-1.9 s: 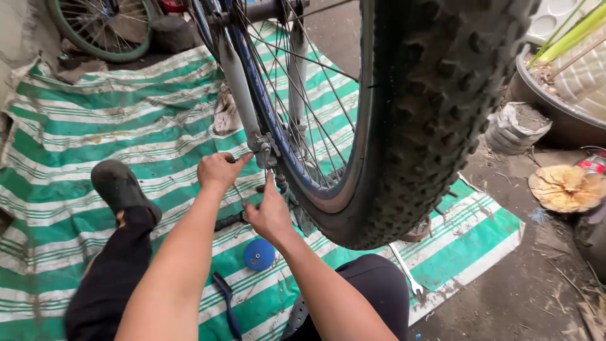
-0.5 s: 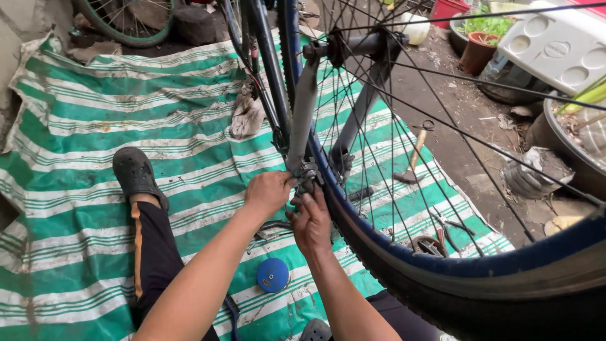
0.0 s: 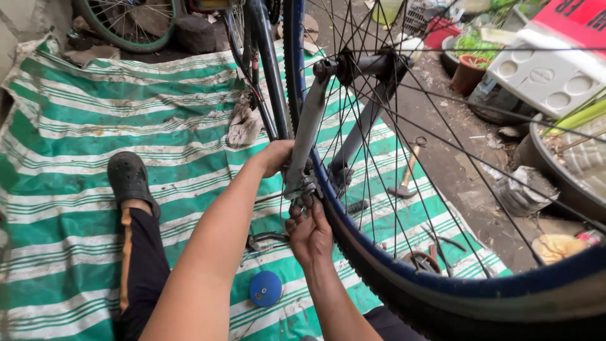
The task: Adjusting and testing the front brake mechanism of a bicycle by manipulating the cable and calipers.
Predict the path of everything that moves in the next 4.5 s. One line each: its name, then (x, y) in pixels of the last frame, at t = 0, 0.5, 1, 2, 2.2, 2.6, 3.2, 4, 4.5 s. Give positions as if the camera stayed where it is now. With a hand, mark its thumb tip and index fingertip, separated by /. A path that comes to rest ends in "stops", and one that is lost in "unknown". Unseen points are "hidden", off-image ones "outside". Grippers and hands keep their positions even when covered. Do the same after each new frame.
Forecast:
L-shaped hex key: hidden (273, 197) (273, 197) (269, 196) (273, 191) (275, 191) (270, 189) (261, 187) (258, 185)
left hand: (305, 145)/(309, 155) (314, 177)/(313, 162) (314, 177)/(310, 167) (259, 192)/(264, 198) (265, 191)/(267, 192) (269, 189)/(270, 191) (259, 190)/(261, 191) (251, 206)/(254, 200) (245, 206)/(243, 200)
right hand: (316, 202)/(312, 198) (309, 207)/(311, 191) (303, 207)/(312, 190) (282, 220)/(328, 190) (284, 215)/(321, 184) (277, 216)/(319, 185) (251, 258)/(269, 223) (261, 270)/(269, 250) (272, 282)/(275, 260)

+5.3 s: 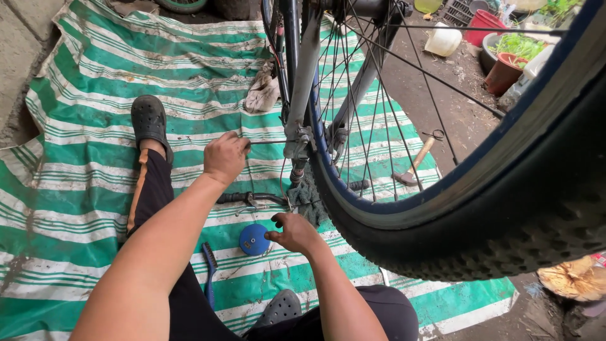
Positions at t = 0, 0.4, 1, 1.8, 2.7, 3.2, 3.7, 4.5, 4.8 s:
L-shaped hex key: (266, 143) (262, 146) (260, 150) (262, 151) (262, 148) (267, 147) (267, 146) (274, 149) (275, 152)
blue-rimmed bicycle front wheel: (417, 85) (417, 85) (397, 93) (407, 96) (407, 101) (402, 100) (415, 103) (428, 116) (408, 126)
left hand: (250, 148)/(248, 143) (246, 138)/(256, 153) (255, 144)/(252, 166) (256, 146)/(250, 164) (254, 146)/(249, 163) (256, 144)/(252, 162) (255, 143)/(252, 161) (249, 142)/(247, 160) (246, 148)/(246, 163)
right hand: (265, 235)/(273, 221) (262, 227)/(267, 214) (333, 207)/(344, 201) (334, 209)/(337, 195) (330, 205)/(325, 194) (345, 228)/(365, 213) (310, 208)/(333, 212) (312, 196)/(334, 181) (317, 197)/(334, 181)

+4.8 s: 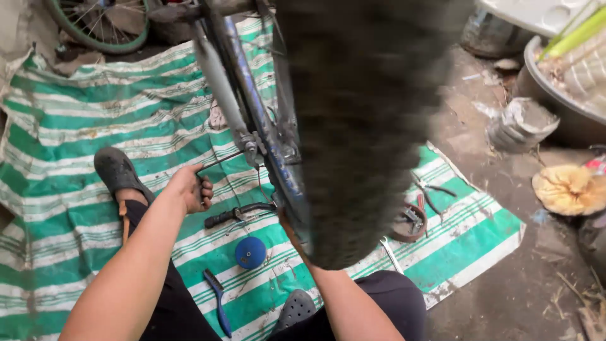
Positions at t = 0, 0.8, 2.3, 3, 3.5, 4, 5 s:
blue-rimmed bicycle front wheel: (341, 95) (227, 135) (359, 112) (316, 95) stops
bicycle brake lever: (237, 224) (237, 224) (237, 224) (249, 224) (248, 229) stops
left hand: (202, 164)/(206, 178) (196, 174)/(203, 188) (198, 153)/(214, 176) (250, 234)/(234, 216) (235, 230)/(237, 231) (244, 243)/(233, 227) (238, 230)/(237, 222)
right hand: (273, 194)/(285, 173) (298, 214)/(312, 191) (273, 233)/(296, 222) (273, 268)/(284, 245) (275, 262)/(287, 248) stops

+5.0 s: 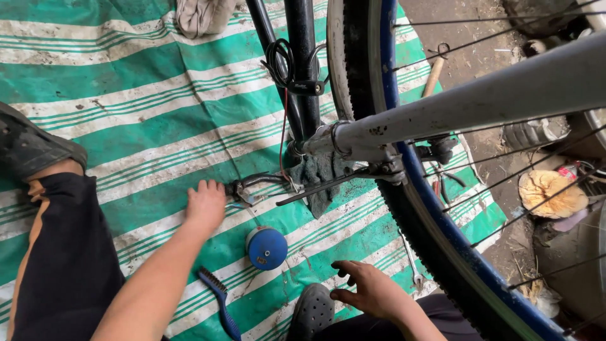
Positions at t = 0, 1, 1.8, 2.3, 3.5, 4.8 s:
blue-rimmed bicycle front wheel: (502, 123) (502, 123) (502, 123) (502, 123) (502, 123) (587, 98)
bicycle brake lever: (234, 204) (236, 205) (241, 197) (233, 201) (243, 197) (254, 238)
left hand: (217, 198)/(215, 187) (242, 209)/(225, 180) (243, 197)/(229, 177) (225, 196)/(223, 175) (238, 170)/(229, 161) (290, 195)/(252, 173)
right hand: (333, 294)/(333, 266) (332, 295)/(332, 268) (331, 290)/(330, 264) (331, 293)/(330, 267) (336, 295)/(334, 268) (409, 270)/(426, 272)

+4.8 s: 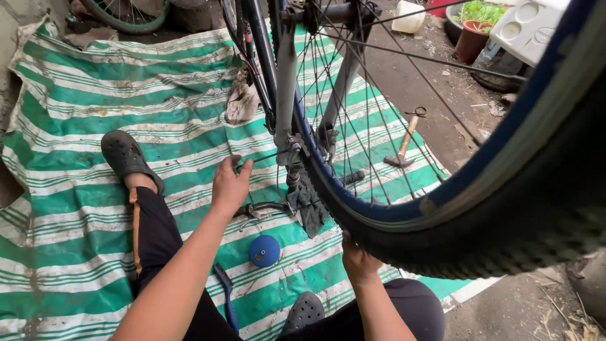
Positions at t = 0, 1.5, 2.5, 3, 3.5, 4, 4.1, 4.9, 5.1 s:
left hand: (248, 156)/(237, 155) (431, 279)/(399, 202) (410, 247)/(373, 190) (314, 219)/(291, 190) (258, 174)/(253, 163) (252, 197)/(246, 182) (262, 199)/(260, 181) (233, 190)/(231, 175) (222, 213)/(220, 204)
right hand: (343, 221)/(350, 217) (304, 262)/(309, 246) (296, 260)/(300, 251) (282, 267)/(285, 251) (284, 264)/(292, 237) (276, 259)/(287, 238) (271, 258)/(281, 236) (274, 216)/(288, 202) (283, 180)/(306, 164)

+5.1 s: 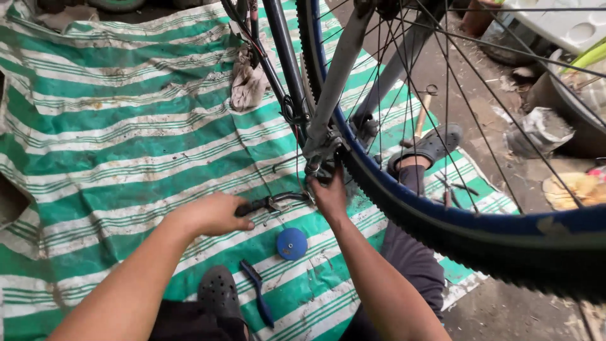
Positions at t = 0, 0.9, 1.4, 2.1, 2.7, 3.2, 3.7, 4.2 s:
L-shaped hex key: (288, 160) (288, 160) (288, 160) (288, 160) (275, 161) (283, 161) (297, 169) (307, 169)
blue-rimmed bicycle front wheel: (445, 85) (445, 85) (450, 101) (440, 94) (429, 89) (429, 89) (429, 89) (387, 107)
left hand: (251, 227)/(243, 214) (227, 206)/(225, 188) (262, 208)/(256, 193) (269, 201)/(259, 188) (259, 182)/(250, 163) (262, 172)/(263, 169) (291, 182)/(293, 177) (299, 178)/(308, 183)
right hand: (305, 180)/(327, 160) (300, 247)/(315, 220) (404, 259)/(428, 235) (337, 229)/(355, 218) (320, 254)/(325, 239) (320, 273)/(322, 261) (326, 233)/(328, 213) (353, 175)/(353, 154)

